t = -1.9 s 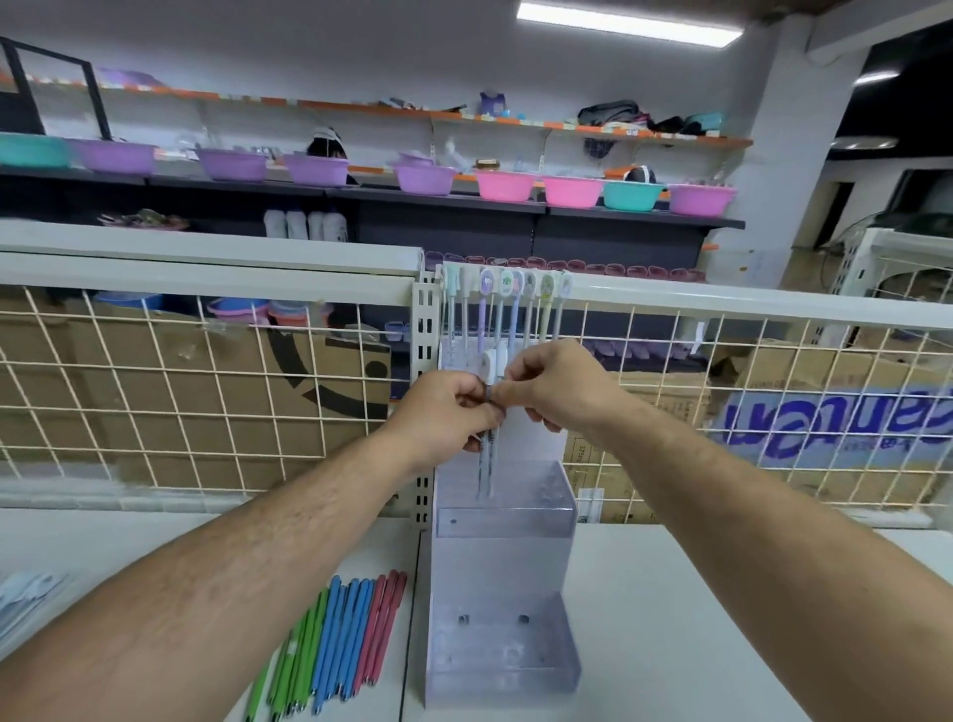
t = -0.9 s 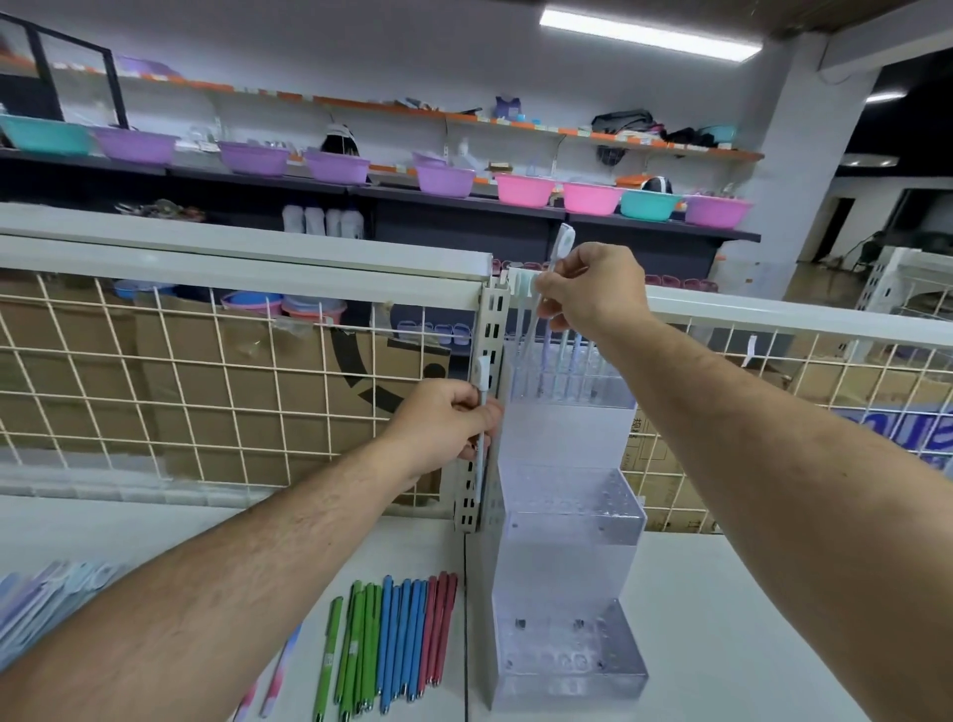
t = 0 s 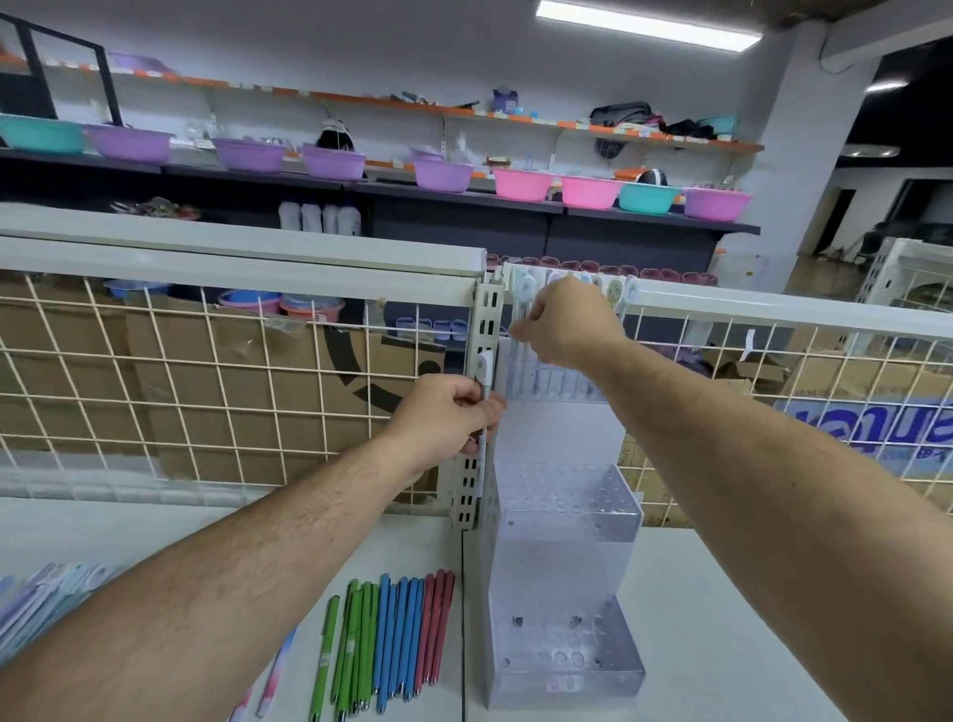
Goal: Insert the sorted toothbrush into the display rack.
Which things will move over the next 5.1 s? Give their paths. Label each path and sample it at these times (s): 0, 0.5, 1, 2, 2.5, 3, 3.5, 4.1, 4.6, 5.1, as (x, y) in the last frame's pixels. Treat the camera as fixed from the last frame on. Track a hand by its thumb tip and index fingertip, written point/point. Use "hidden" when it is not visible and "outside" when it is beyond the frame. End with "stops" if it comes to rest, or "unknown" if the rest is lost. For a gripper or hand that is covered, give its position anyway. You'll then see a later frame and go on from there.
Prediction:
pale blue toothbrush: (484, 423) (530, 404) (571, 290) (541, 335) hidden hidden hidden hidden hidden hidden
left hand: (497, 404)/(499, 409) (544, 401)/(539, 416) (505, 425)/(518, 416) (485, 425)/(498, 421) (508, 445)/(519, 435) (460, 538)/(475, 538) (237, 646)/(256, 624) outside outside outside
right hand: (516, 321)/(538, 338) (533, 366)/(554, 382) (578, 257)/(580, 268) (545, 313)/(548, 327) (576, 414)/(583, 407) (512, 537)/(523, 504) (294, 640)/(321, 586) outside outside/(16, 615) (14, 611)/(29, 602)

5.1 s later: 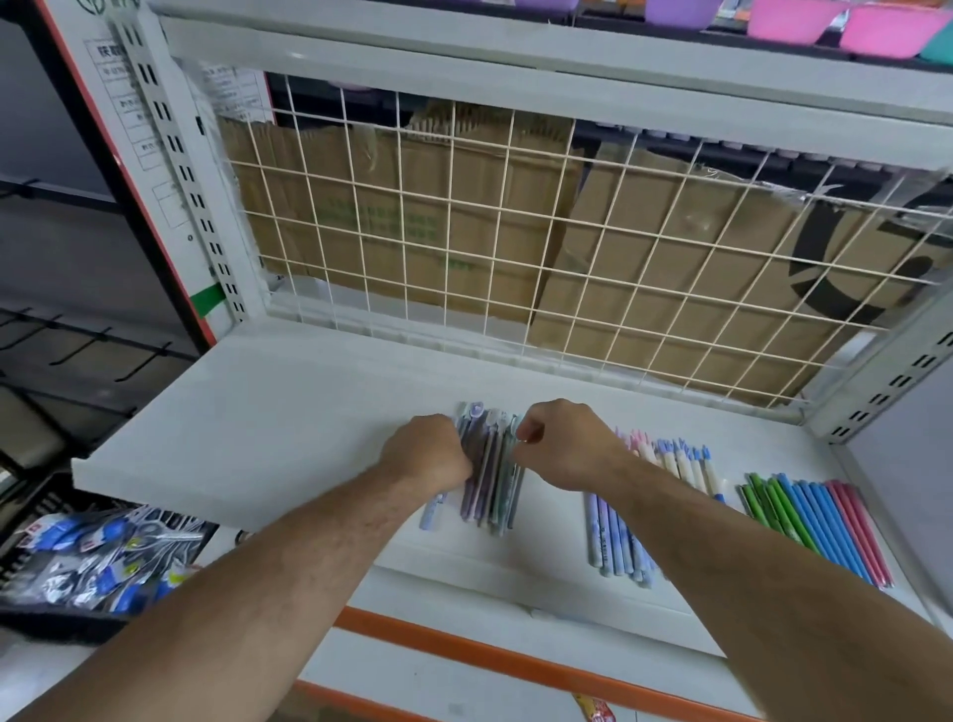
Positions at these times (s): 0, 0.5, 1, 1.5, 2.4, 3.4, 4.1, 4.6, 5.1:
purple toothbrush: hidden (438, 445) (563, 385) (845, 484) outside outside outside outside outside
blue toothbrush: hidden hidden (549, 413) (825, 511) outside outside outside outside outside
mint green toothbrush: hidden (426, 445) (539, 390) (818, 467) outside outside outside outside outside
left hand: (449, 465)/(444, 460) (431, 454)/(430, 454) (554, 407)/(548, 421) (820, 493)/(830, 511) outside outside outside outside outside
right hand: (518, 448)/(519, 442) (514, 448)/(517, 446) (585, 394)/(585, 410) (839, 478)/(851, 500) outside outside outside outside outside

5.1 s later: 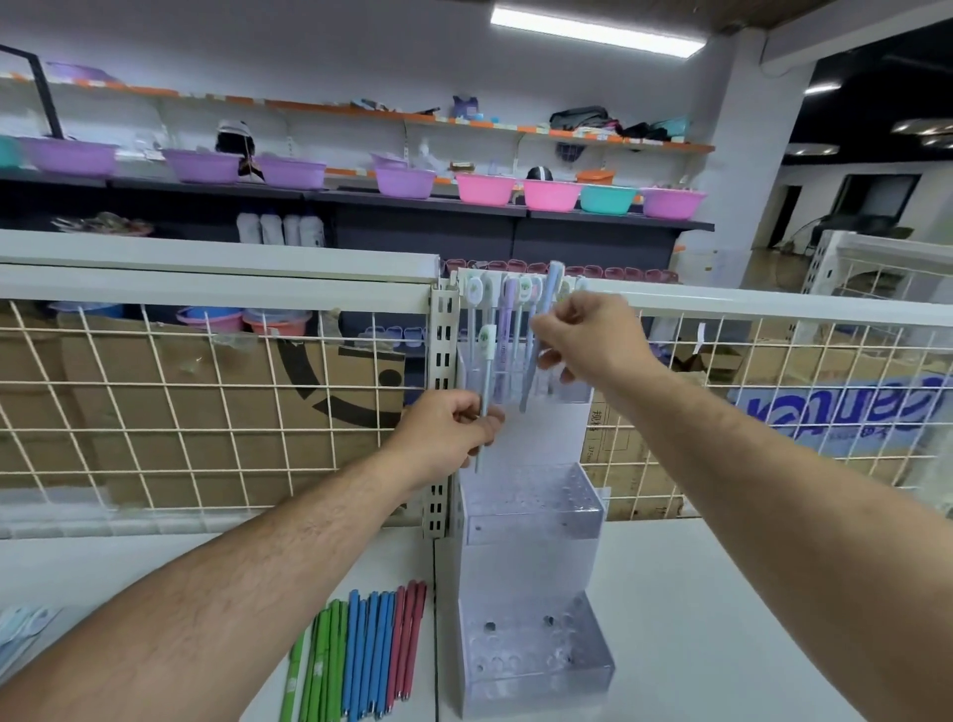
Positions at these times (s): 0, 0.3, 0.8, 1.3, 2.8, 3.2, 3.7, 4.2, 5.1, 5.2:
blue toothbrush: (538, 336) (546, 291) (523, 333) (520, 334) (520, 334) (520, 334) (520, 334) hidden hidden hidden
mint green toothbrush: (484, 399) (479, 399) (470, 399) (489, 400) (550, 339) hidden hidden hidden hidden hidden
left hand: (493, 420)/(501, 420) (486, 419)/(496, 418) (477, 419)/(490, 418) (503, 422)/(498, 426) (484, 437)/(489, 427) (469, 489)/(477, 478) (339, 581)/(353, 576) (50, 649)/(74, 625) outside outside
right hand: (538, 320)/(544, 331) (542, 270)/(545, 282) (531, 320)/(529, 338) (499, 382)/(513, 397) (561, 360)/(547, 361) (528, 453)/(541, 432) (406, 553)/(420, 519) (98, 647)/(136, 609) outside outside

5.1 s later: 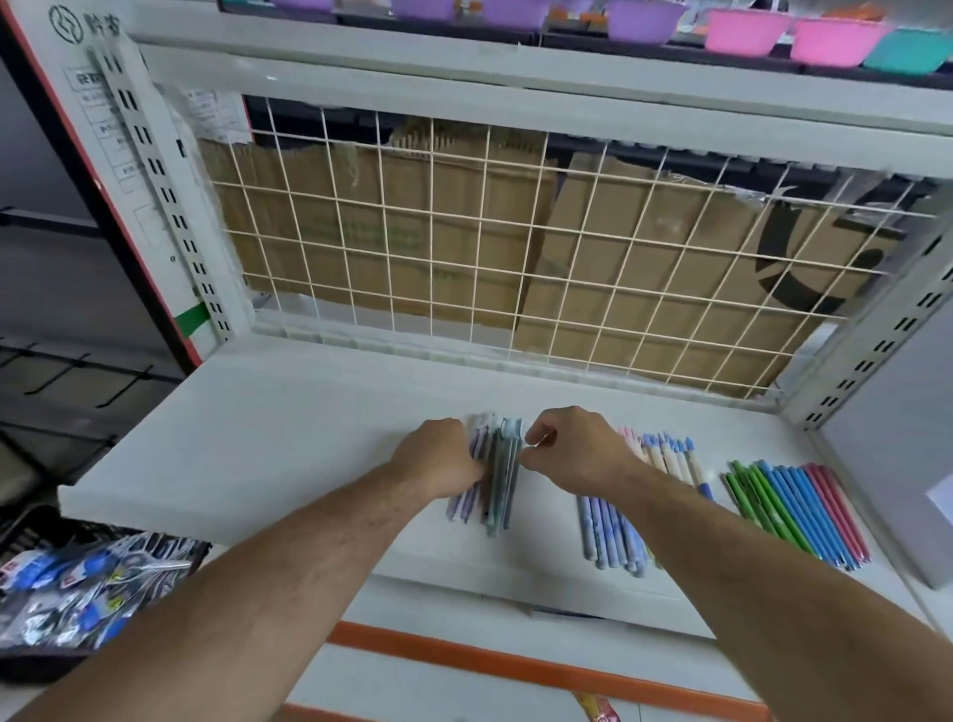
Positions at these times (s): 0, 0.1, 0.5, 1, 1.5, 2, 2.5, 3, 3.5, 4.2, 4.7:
white toothbrush: hidden hidden hidden hidden (440, 448) (583, 429) (896, 493) outside outside outside outside
purple toothbrush: hidden hidden hidden hidden hidden (577, 435) (909, 507) outside outside outside outside
white toothbrush: hidden hidden hidden hidden hidden (570, 423) (858, 479) outside outside outside outside
left hand: (475, 467)/(458, 469) (472, 466)/(458, 466) (478, 466)/(461, 465) (468, 460)/(455, 464) (439, 450)/(440, 456) (571, 442)/(587, 432) (863, 512)/(891, 500) outside outside outside outside
right hand: (523, 450)/(528, 444) (525, 449)/(530, 444) (527, 445)/(534, 442) (531, 449)/(537, 446) (528, 452)/(535, 447) (600, 417)/(614, 439) (892, 479)/(910, 495) outside outside outside outside

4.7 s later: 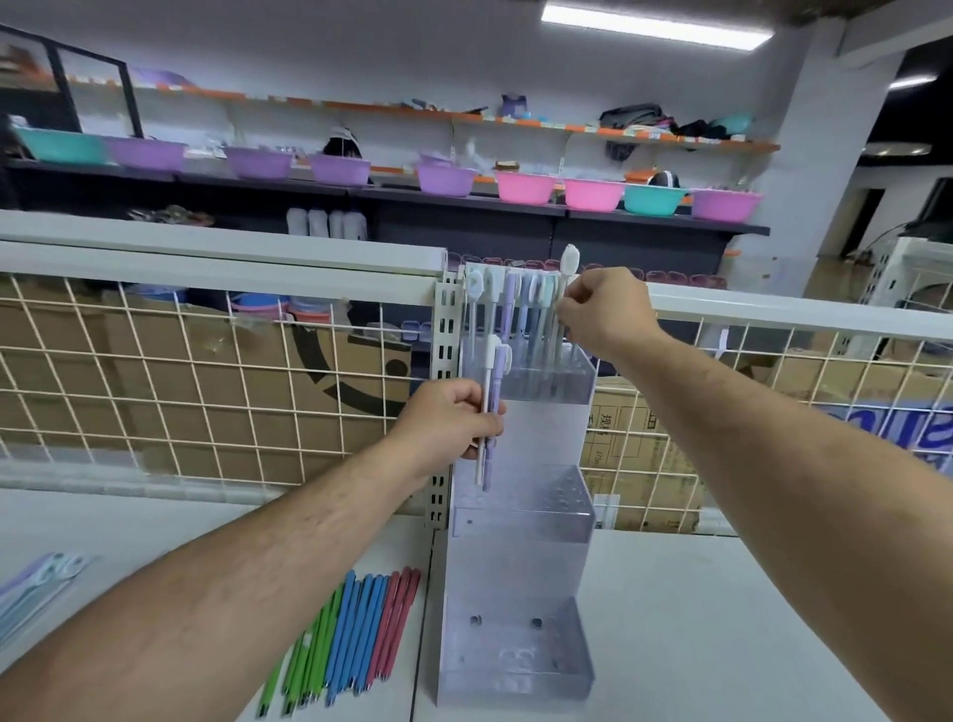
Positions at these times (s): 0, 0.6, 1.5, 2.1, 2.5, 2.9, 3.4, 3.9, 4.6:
purple toothbrush: (494, 415) (497, 415) (589, 294) (581, 292) (571, 327) stops
white toothbrush: (485, 409) (489, 408) (506, 410) (500, 408) (498, 408) (503, 409) (552, 403) (607, 290) (584, 332)
left hand: (498, 426)/(501, 416) (503, 420)/(504, 413) (512, 421)/(521, 417) (505, 416)/(515, 412) (503, 416)/(515, 408) (510, 416)/(515, 418) (560, 424)/(555, 423) (494, 439)/(514, 423) (490, 437)/(510, 422)
right hand: (568, 301)/(558, 315) (540, 346)/(555, 367) (588, 274)/(593, 287) (578, 268)/(583, 277) (574, 311)/(572, 326) (561, 345)/(574, 372) (551, 391)/(559, 401) (616, 272)/(607, 282) (598, 326)/(587, 341)

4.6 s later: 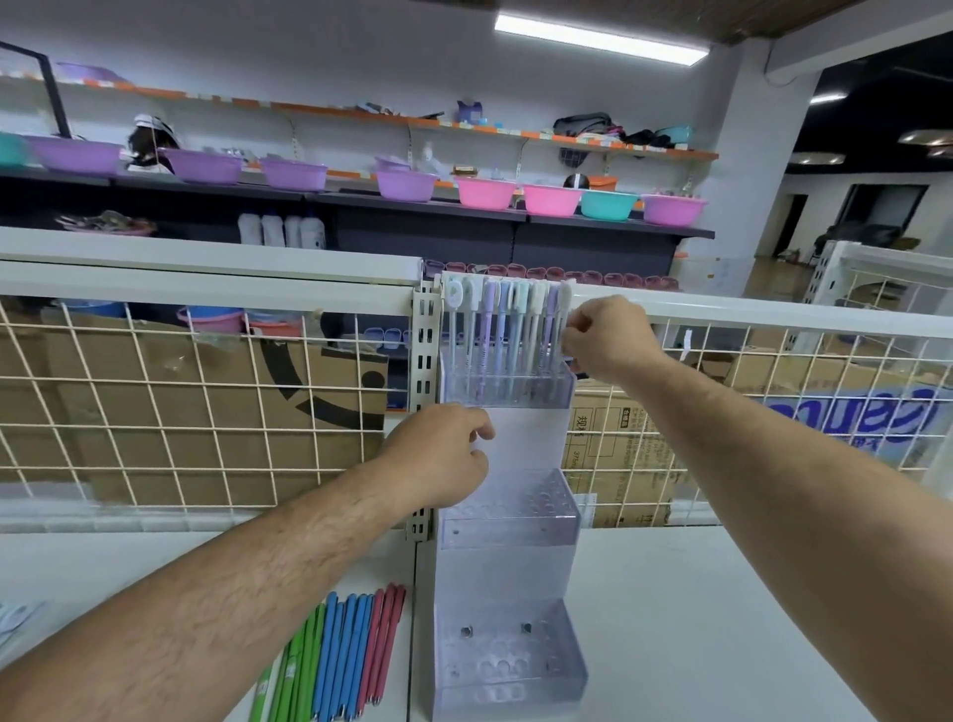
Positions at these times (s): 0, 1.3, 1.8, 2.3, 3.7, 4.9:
left hand: (475, 446)/(493, 429) (412, 522)/(426, 517) (204, 585)/(224, 551) outside outside outside
right hand: (574, 331)/(565, 347) (451, 510)/(466, 483) (241, 584)/(262, 560) outside/(2, 597) outside outside

